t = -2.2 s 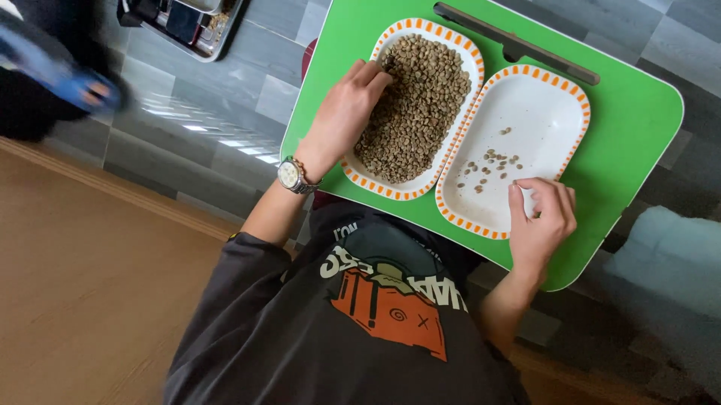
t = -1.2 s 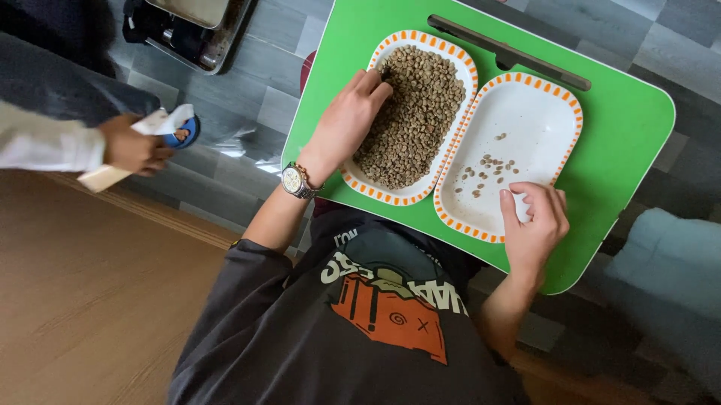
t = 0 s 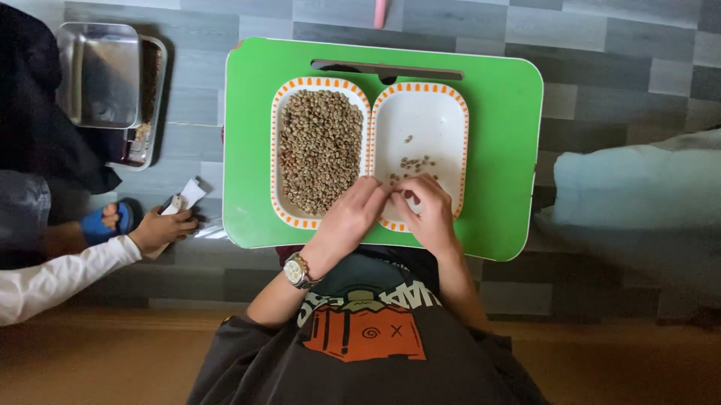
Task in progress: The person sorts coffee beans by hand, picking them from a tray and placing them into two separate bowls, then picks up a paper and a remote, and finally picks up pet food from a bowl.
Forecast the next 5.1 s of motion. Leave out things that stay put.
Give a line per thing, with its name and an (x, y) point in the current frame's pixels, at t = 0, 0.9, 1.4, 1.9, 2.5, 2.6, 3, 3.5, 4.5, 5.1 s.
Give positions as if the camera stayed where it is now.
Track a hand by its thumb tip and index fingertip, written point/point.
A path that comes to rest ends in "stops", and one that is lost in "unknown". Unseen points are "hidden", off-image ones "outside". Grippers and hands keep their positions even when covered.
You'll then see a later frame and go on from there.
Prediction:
small coffee bean: (391, 190) (403, 190) (398, 190) (413, 182) hidden hidden hidden hidden hidden hidden
left hand: (386, 194)/(390, 188) (397, 190)/(397, 190) (394, 191)/(389, 191) (317, 161)/(305, 147) (306, 164)/(302, 165) (304, 161)/(301, 164) (298, 170)/(297, 164) (330, 184)/(318, 181) (366, 189)/(356, 187) (283, 163)/(281, 156)
right hand: (396, 190)/(391, 189) (410, 187)/(410, 186) (402, 192)/(404, 187) (414, 182)/(419, 180) (420, 185)/(426, 182) (420, 183)/(425, 181) (421, 187)/(424, 182) (408, 193)/(407, 185) (399, 187)/(399, 184) (415, 186)/(414, 178)

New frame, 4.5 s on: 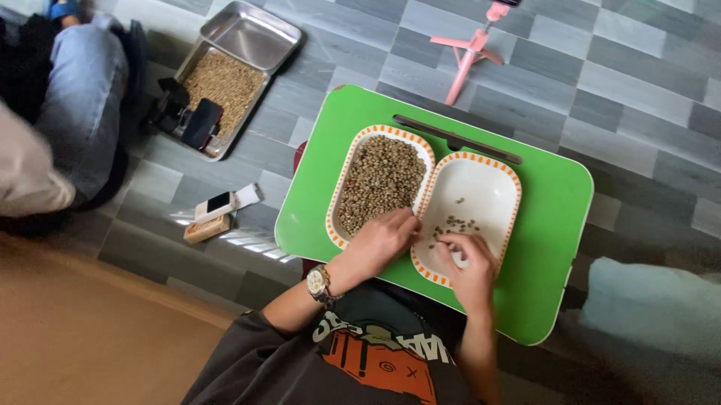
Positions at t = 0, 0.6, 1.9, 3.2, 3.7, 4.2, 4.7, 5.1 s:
left hand: (417, 234)/(408, 230) (348, 191)/(348, 185) (353, 193)/(353, 188) (409, 237)/(406, 232) (421, 250)/(413, 244) (415, 241)/(407, 240) (372, 214)/(361, 209) (368, 214)/(355, 207)
right hand: (442, 242)/(443, 239) (456, 245)/(458, 238) (457, 245)/(459, 238) (429, 245)/(425, 244) (429, 250)/(427, 252) (440, 247)/(439, 246) (466, 246)/(464, 242) (465, 247)/(465, 243)

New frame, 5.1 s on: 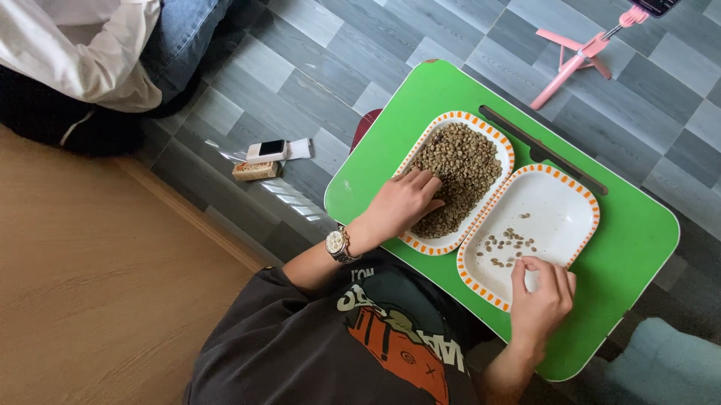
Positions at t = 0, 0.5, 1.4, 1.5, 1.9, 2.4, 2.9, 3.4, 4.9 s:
left hand: (439, 200)/(429, 189) (433, 191)/(427, 181) (422, 192)/(426, 187) (424, 189)/(426, 187) (427, 187)/(430, 181) (438, 197)/(443, 194) (438, 194)/(435, 196) (430, 198)/(428, 196) (484, 261)/(484, 261)
right hand: (523, 265)/(525, 261) (520, 264)/(525, 262) (516, 266)/(521, 263) (513, 263)/(519, 263) (513, 264)/(519, 265) (513, 263)/(519, 264) (513, 267)/(520, 267) (513, 269)/(519, 266) (487, 260)/(493, 265)

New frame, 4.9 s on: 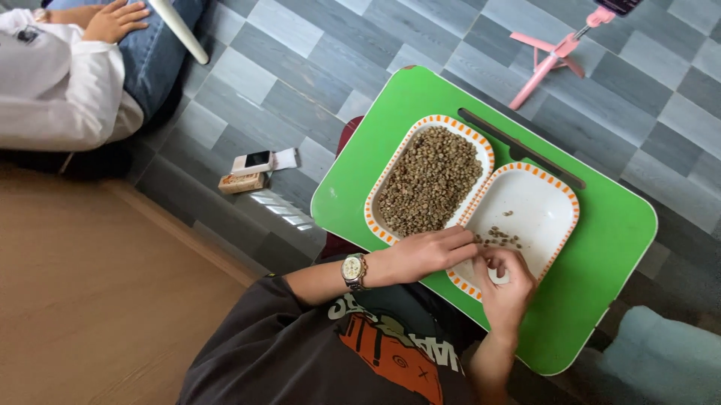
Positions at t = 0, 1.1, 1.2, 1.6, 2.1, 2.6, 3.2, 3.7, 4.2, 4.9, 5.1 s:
left hand: (468, 253)/(470, 253) (469, 237)/(462, 237) (450, 219)/(449, 220) (429, 167)/(436, 160) (429, 146)/(442, 143) (435, 145)/(443, 149) (441, 145)/(447, 149) (440, 198)/(450, 197) (447, 242)/(458, 229) (435, 224)/(439, 216) (433, 221)/(437, 213)
right hand: (476, 252)/(482, 257) (482, 249)/(492, 248) (488, 250)/(498, 251) (494, 252)/(507, 256) (499, 255)/(510, 255) (499, 250)/(513, 251) (501, 251)/(512, 252) (501, 250)/(509, 247) (457, 241)/(466, 241) outside outside

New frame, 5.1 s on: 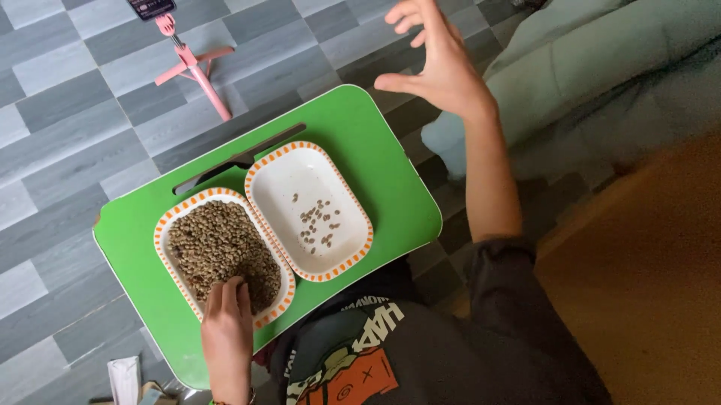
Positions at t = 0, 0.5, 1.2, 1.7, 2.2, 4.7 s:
left hand: (244, 290)/(238, 282) (241, 292)/(237, 283) (239, 294)/(232, 284) (258, 289)/(249, 281) (262, 291)/(252, 283) (253, 295)/(243, 292)
right hand: (379, 84)/(394, 12) (367, 87)/(376, 5) (169, 296)/(138, 279) (260, 279)/(262, 273) (264, 282)/(265, 275) (711, 99)/(678, 68)

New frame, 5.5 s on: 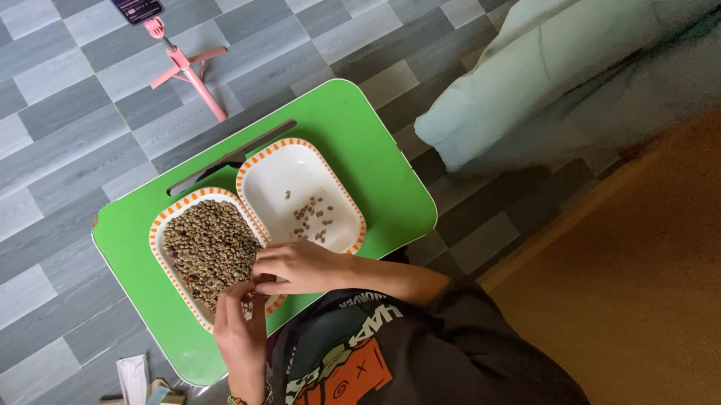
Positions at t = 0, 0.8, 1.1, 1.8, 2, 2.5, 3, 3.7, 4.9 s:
left hand: (259, 295)/(249, 285) (205, 288)/(194, 288) (202, 285)/(188, 282) (202, 285)/(185, 290) (202, 285)/(186, 292) (205, 284)/(190, 283) (207, 224)/(203, 215) (207, 220)/(206, 208) (293, 250)/(288, 239)
right hand: (260, 286)/(263, 275) (268, 239)/(256, 231) (234, 227)/(214, 227) (214, 229)/(207, 228) (210, 232)/(204, 230) (214, 221)/(211, 217) (313, 223)/(307, 221) (309, 231)/(305, 224) (299, 241)/(299, 236)

